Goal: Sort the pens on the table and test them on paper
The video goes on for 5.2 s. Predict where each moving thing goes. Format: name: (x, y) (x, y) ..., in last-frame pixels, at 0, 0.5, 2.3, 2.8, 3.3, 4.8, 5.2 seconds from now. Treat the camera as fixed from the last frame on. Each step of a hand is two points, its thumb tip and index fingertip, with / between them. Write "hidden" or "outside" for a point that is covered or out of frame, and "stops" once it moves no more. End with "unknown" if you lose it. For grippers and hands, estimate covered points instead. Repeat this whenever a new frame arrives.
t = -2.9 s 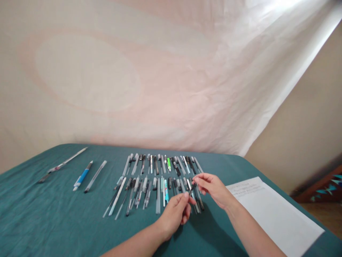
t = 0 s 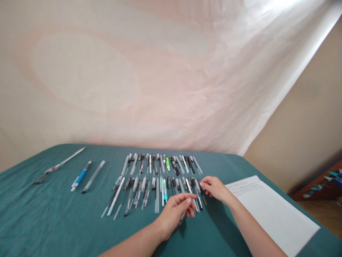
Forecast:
clear pen barrel: (183, 215) (188, 205) (203, 191) stops
translucent gray pen: (94, 176) (94, 176) (94, 176) (101, 167) hidden (179, 209) (179, 210)
translucent pen cap: (102, 163) (102, 163) hidden (101, 165) hidden (187, 189) (187, 188)
sheet of paper with writing: (273, 214) (273, 214) (273, 214) (273, 214) (277, 217) (282, 219) (282, 219)
left hand: (192, 198)/(197, 198) (184, 188)/(187, 187) (122, 162)/(122, 159) (98, 169)/(100, 168) unknown
right hand: (201, 184)/(201, 185) (191, 199)/(194, 205) (208, 185)/(209, 188) (213, 190)/(214, 191) (221, 194)/(225, 200) (187, 185)/(187, 193) (188, 185)/(189, 195)

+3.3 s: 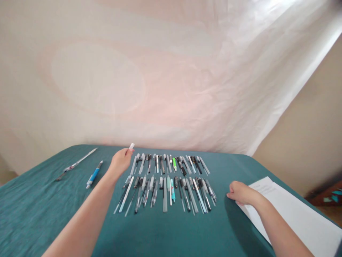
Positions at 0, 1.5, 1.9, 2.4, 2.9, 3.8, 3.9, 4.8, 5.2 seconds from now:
translucent gray pen: hidden (188, 208) (187, 208) (189, 216) (193, 215) (188, 189) (181, 179) (180, 174) (180, 174)
translucent pen cap: hidden (196, 187) (196, 187) (206, 176) (212, 180) hidden hidden hidden hidden
right hand: (230, 195)/(235, 200) (196, 184)/(195, 192) (196, 184)/(198, 195) (207, 174)/(204, 179) (212, 178)/(210, 179) (211, 174)/(209, 180) (205, 175)/(202, 186) (197, 184)/(193, 185) (195, 182)/(194, 187)

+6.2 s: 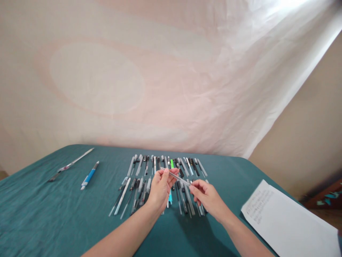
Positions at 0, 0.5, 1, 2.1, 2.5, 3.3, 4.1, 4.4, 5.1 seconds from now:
translucent gray pen: (177, 177) (177, 177) (178, 177) (175, 178) (176, 179) (180, 182) (163, 166) (165, 166) (175, 175)
black ink refill: hidden hidden hidden hidden hidden hidden (224, 187) (220, 195) (218, 198)
left hand: (169, 170)/(167, 172) (169, 169)/(167, 172) (169, 170)/(167, 172) (166, 170)/(164, 173) (167, 170)/(165, 174) (169, 172)/(168, 175) (153, 159)/(154, 159) (155, 160)/(156, 161) (165, 166)/(166, 168)
right hand: (192, 186)/(190, 191) (191, 189)/(191, 191) (191, 188)/(190, 192) (212, 187)/(211, 188) (211, 187)/(212, 191) (193, 193)/(192, 197) (242, 194)/(242, 197) (236, 209)/(237, 213) (218, 199)/(224, 206)

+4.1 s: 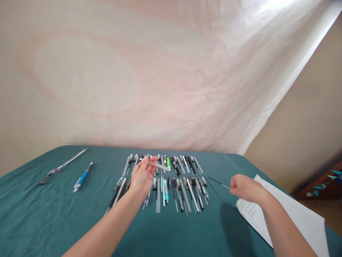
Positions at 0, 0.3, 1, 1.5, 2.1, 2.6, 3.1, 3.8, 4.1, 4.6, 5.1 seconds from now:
translucent gray pen: (157, 165) (158, 166) (168, 175) (190, 200) (215, 188) (213, 191) (207, 193) stops
black ink refill: (220, 183) (215, 191) (213, 195) (214, 197) (214, 200) stops
blue retractable pen: (83, 177) (83, 177) (83, 177) (83, 177) (83, 177) (83, 177) (83, 177) (105, 155) (148, 165) (150, 193) (149, 199)
gray pen grip with white tip: (90, 166) (90, 166) (90, 166) (90, 166) (90, 166) (90, 166) (90, 166) (113, 148) (156, 158) (161, 178) (161, 183)
left hand: (148, 158)/(149, 159) (150, 159)/(150, 160) (160, 166)/(161, 167) (182, 181)/(181, 186) (178, 181)/(175, 179) (177, 182)/(174, 176) (126, 161)/(126, 159) (114, 153)/(113, 155) (154, 164)/(152, 164) (161, 182)/(160, 186) (158, 186)/(159, 189)
right hand: (236, 190)/(236, 193) (231, 204)/(232, 209) (214, 196)/(219, 203) (190, 194)/(190, 199) (213, 184)/(215, 189) (210, 183)/(216, 190) (204, 179)/(206, 185) (165, 174)/(167, 178) (164, 151)/(163, 165) (162, 167)/(169, 177) (161, 169)/(167, 180)

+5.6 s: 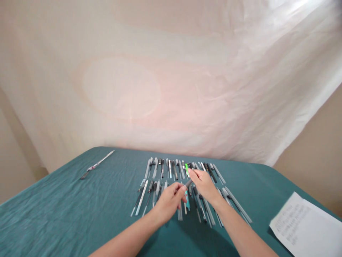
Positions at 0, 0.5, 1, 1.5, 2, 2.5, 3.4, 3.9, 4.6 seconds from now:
blue retractable pen: (182, 193) (184, 193) (181, 198) (182, 198) (182, 197) (182, 196) (181, 199) (181, 198) (179, 205)
gray pen grip with white tip: (189, 183) (190, 184) (190, 185) (190, 184) (188, 182) (188, 180) (189, 181) (189, 180) (193, 175)
left hand: (187, 187)/(187, 195) (187, 188)/(186, 204) (184, 187)/(187, 203) (185, 186)/(191, 202) (184, 184)/(191, 199) (183, 184)/(191, 198) (184, 187)/(191, 201) (183, 186)/(190, 198) (185, 190)/(189, 194)
right hand: (189, 171)/(197, 182) (189, 171)/(196, 185) (191, 175)/(196, 187) (191, 176)/(193, 182) (190, 177)/(190, 181) (189, 177)/(190, 179) (191, 176)/(188, 177) (190, 175)/(190, 178) (198, 168)/(194, 166)

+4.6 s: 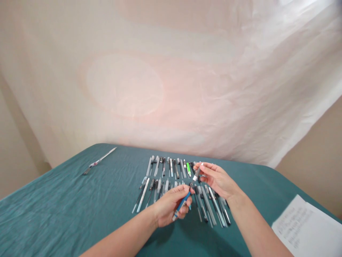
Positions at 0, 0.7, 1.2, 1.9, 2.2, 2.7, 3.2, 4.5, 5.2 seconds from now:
blue retractable pen: (183, 203) (184, 199) (183, 197) (179, 197) (179, 193) (177, 189) (135, 178) (136, 187) (136, 187)
gray pen grip with white tip: (197, 173) (198, 184) (197, 185) (207, 177) (193, 189) (190, 189) (190, 187) (182, 194) (152, 186)
left hand: (188, 188)/(193, 192) (189, 185)/(190, 191) (187, 184)/(188, 190) (188, 185)/(190, 188) (188, 183)/(190, 183) (189, 186)/(191, 186) (141, 181)/(143, 184) (143, 183)/(143, 176) (153, 193)/(155, 186)
right hand: (202, 166)/(198, 165) (192, 177)/(192, 179) (192, 177)/(193, 181) (202, 168)/(203, 172) (186, 181)/(189, 186) (184, 182)/(185, 186) (186, 180)/(186, 183) (181, 189)/(180, 188) (175, 190)/(175, 187)

